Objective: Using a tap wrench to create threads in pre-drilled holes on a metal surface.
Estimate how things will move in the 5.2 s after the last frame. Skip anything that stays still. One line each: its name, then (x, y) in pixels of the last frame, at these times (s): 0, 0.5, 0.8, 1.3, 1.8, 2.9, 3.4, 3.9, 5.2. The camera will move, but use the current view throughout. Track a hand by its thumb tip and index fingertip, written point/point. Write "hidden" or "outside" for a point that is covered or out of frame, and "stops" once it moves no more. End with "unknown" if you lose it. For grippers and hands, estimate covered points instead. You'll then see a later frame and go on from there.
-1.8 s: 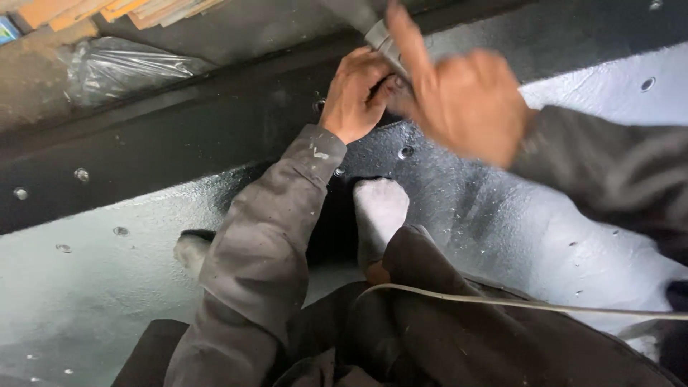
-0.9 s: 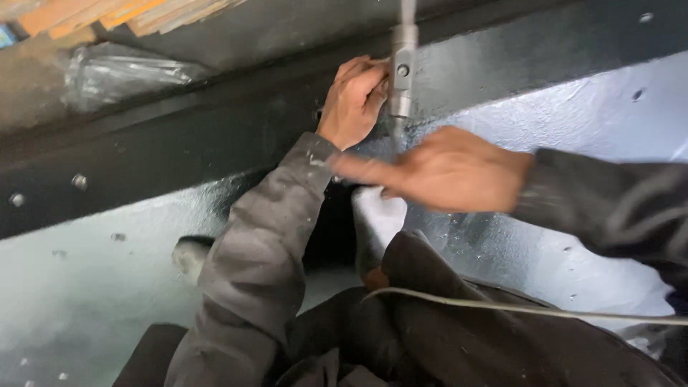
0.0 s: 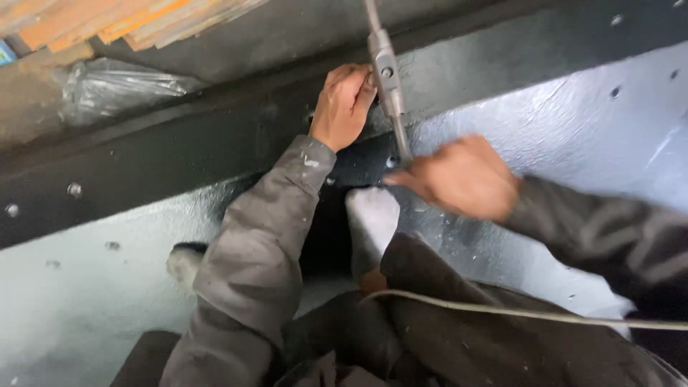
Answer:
left hand: (374, 78)/(376, 72) (392, 96)/(383, 65) (382, 83)/(377, 68) (381, 87)/(377, 72) (382, 95)/(376, 71) (379, 92)/(367, 82) (384, 81)/(385, 70) (380, 82)/(378, 73) (456, 160)/(457, 158)
right hand: (407, 186)/(431, 178) (403, 75)/(428, 10) (420, 136)/(443, 114) (414, 98)/(380, 52) (398, 105)/(392, 40) (346, 191)/(347, 190) (401, 199)/(421, 185) outside outside

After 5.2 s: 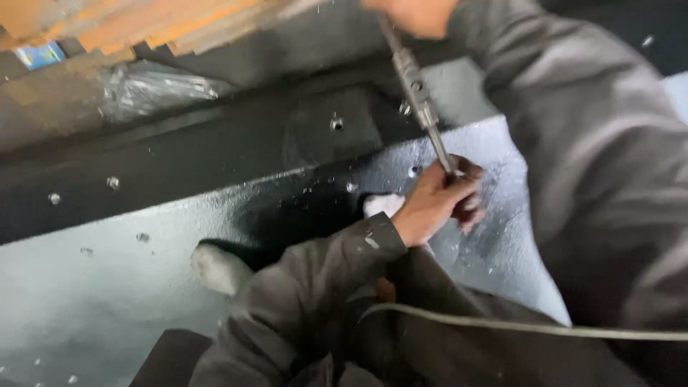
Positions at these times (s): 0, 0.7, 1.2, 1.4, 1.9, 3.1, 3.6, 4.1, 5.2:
left hand: (476, 181)/(476, 179) (365, 27)/outside (447, 180)/(445, 181) (352, 152)/(335, 150) unknown
right hand: (372, 21)/(365, 21) (485, 168)/(475, 157) (393, 33)/(386, 22) (476, 65)/(488, 59) (451, 166)/(479, 166) (423, 131)/(410, 151) unknown

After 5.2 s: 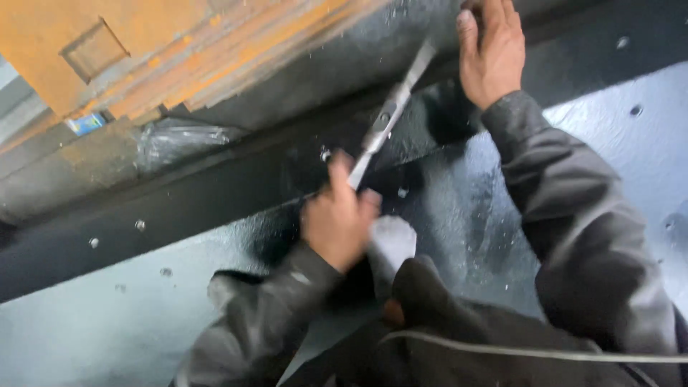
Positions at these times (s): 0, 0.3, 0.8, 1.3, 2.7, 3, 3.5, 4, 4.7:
left hand: (381, 199)/(348, 158) (426, 220)/(405, 201) (429, 173)/(417, 150) (380, 133)/(347, 106) (469, 37)/(473, 27) (355, 30)/(344, 40) (409, 229)/(385, 234) (500, 111)/(493, 98) (527, 150)/(495, 69)
right hand: (465, 26)/(467, 21) (503, 84)/(503, 76) (519, 89)/(519, 83) (518, 93)/(517, 90) (523, 86)/(524, 80) (521, 88)/(522, 82) (513, 98)/(512, 92) (391, 150)/(396, 125) (385, 143)/(395, 130)

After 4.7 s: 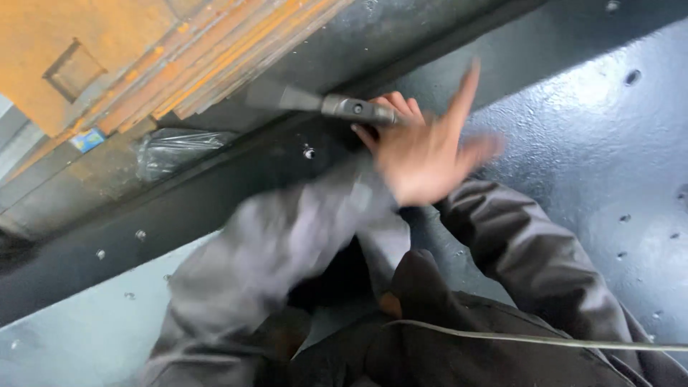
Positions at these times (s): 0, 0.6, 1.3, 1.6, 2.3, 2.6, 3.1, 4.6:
steel tap wrench with tap: (358, 109) (359, 111) (347, 121) (352, 103) (345, 112) (345, 127) (346, 113) (476, 313)
left hand: (493, 133)/(455, 49) (450, 209)/(443, 125) (447, 143)/(432, 70) (328, 111)/(309, 79) (395, 257)/(408, 244) (216, 126)/(224, 128) (351, 155)/(322, 128) (238, 300)/(242, 280)
right hand: (362, 136)/(370, 122) (350, 130)/(361, 112) (356, 112)/(364, 103) (354, 133)/(356, 112) (350, 130)/(349, 115) (344, 141)/(343, 133) (347, 153)/(326, 131) (446, 326)/(485, 315)

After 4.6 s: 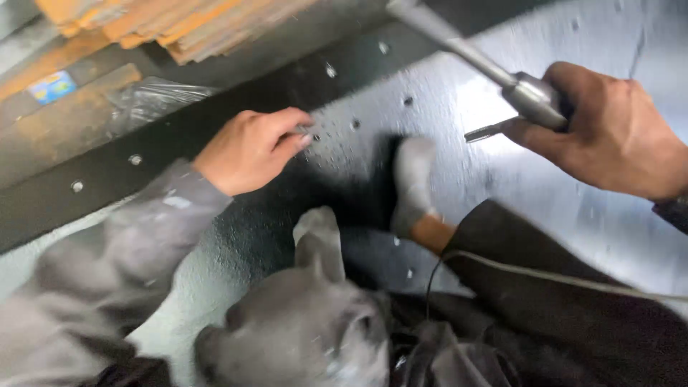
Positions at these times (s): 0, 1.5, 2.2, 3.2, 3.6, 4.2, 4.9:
steel tap wrench with tap: (543, 104) (379, 118) (388, 120) (377, 124) (376, 124) (375, 120) (371, 123)
left hand: (306, 137)/(308, 122) (325, 142)/(318, 121) (313, 140)/(310, 127) (378, 190)/(378, 193) (324, 156)/(313, 154) (327, 59)/(344, 29) (196, 126)/(175, 110)
right hand: (514, 131)/(549, 109) (377, 133)/(372, 108) (381, 127)/(382, 111) (383, 87)/(378, 50) (415, 112)/(436, 103) (392, 159)/(392, 167) (374, 109)/(401, 150)

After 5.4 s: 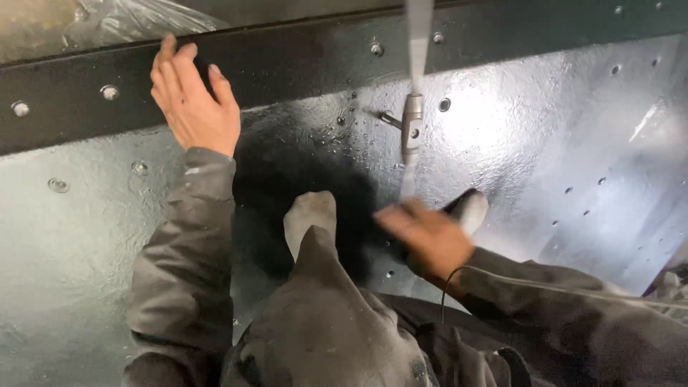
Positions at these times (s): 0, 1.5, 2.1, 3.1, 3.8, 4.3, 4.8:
left hand: (211, 71)/(193, 48) (215, 72)/(204, 53) (215, 74)/(202, 53) (216, 76)/(203, 59) (212, 62)/(200, 43) (215, 66)/(200, 49) (216, 69)/(205, 56)
right hand: (407, 219)/(383, 202) (436, 148)/(422, 135) (447, 128)/(448, 105) (284, 176)/(296, 176) (458, 128)/(466, 126) (381, 172)/(392, 163) (427, 74)/(447, 47)

